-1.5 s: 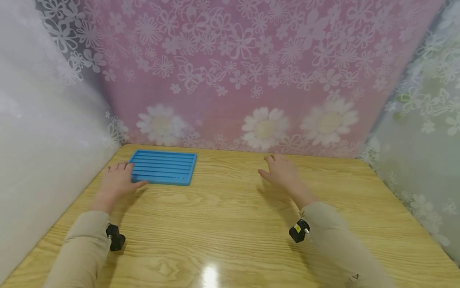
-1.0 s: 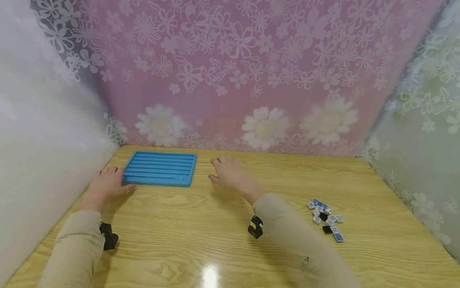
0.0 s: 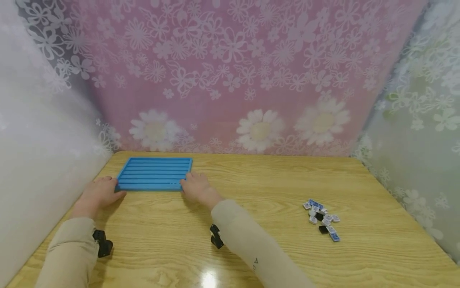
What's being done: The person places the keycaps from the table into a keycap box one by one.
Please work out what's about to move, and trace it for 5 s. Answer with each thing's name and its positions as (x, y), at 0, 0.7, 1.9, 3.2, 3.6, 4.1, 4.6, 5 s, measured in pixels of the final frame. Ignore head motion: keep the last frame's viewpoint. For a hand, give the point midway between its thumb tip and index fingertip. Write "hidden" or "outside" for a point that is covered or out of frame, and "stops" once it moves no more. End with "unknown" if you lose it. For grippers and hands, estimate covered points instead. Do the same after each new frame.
blue slotted keycap tray: (154, 174) (154, 174) (171, 176) (211, 183) (223, 188) (237, 195) (245, 200) (248, 203)
left hand: (126, 189) (126, 191) (141, 193) (182, 197) (194, 204) (207, 212) (214, 217) (217, 221)
right hand: (187, 187) (189, 186) (206, 188) (250, 204) (263, 209) (280, 216) (288, 221) (295, 226)

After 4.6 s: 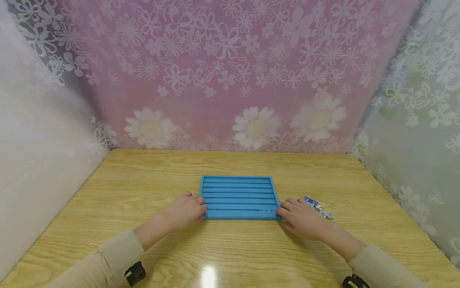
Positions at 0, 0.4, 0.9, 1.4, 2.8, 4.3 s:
left hand: (208, 215) (211, 219) (217, 229) (218, 233) (215, 229) (215, 227)
right hand: (282, 218) (289, 223) (292, 228) (310, 211) (310, 210) (301, 204)

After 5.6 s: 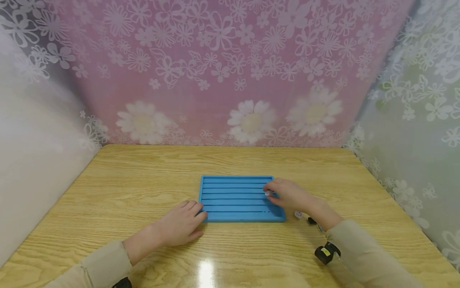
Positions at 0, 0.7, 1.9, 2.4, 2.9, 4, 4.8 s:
small white keycap: (267, 193) (255, 192) (235, 190) (228, 190) (221, 188) (214, 177) (210, 177)
right hand: (270, 195) (257, 195) (237, 192) (229, 192) (222, 191) (217, 178) (214, 178)

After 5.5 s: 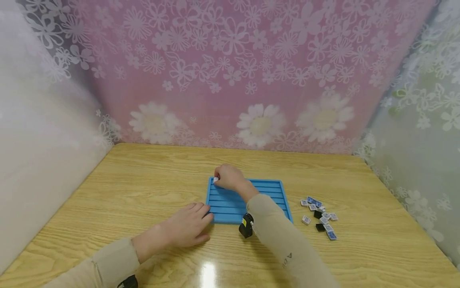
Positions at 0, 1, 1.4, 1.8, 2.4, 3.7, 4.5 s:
right hand: (220, 181) (219, 180) (218, 180) (221, 180) (234, 181) (303, 200) (308, 222)

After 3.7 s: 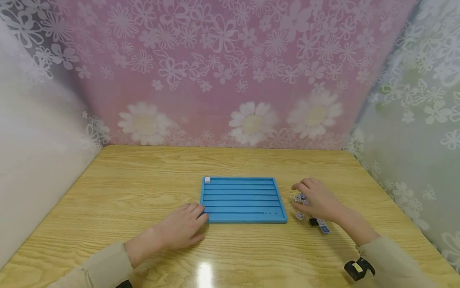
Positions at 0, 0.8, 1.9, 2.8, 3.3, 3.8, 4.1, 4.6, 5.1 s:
small white keycap: (300, 215) (300, 215) (295, 209) (281, 200) (270, 196) (258, 197) (247, 192) (240, 191) (231, 187)
right hand: (296, 196) (301, 217) (298, 209) (283, 201) (272, 197) (259, 197) (249, 194) (240, 195) (230, 189)

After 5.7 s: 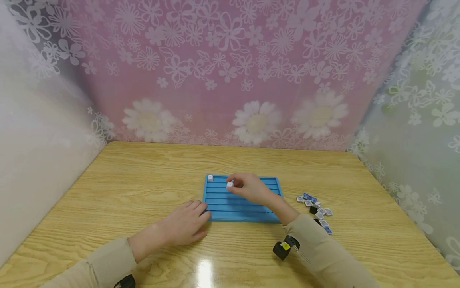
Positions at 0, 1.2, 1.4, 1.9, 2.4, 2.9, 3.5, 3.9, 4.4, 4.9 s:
small white keycap: (230, 185) (224, 177) (224, 172) (222, 171) (219, 175) stops
right hand: (232, 185) (227, 177) (227, 174) (225, 172) (222, 175) stops

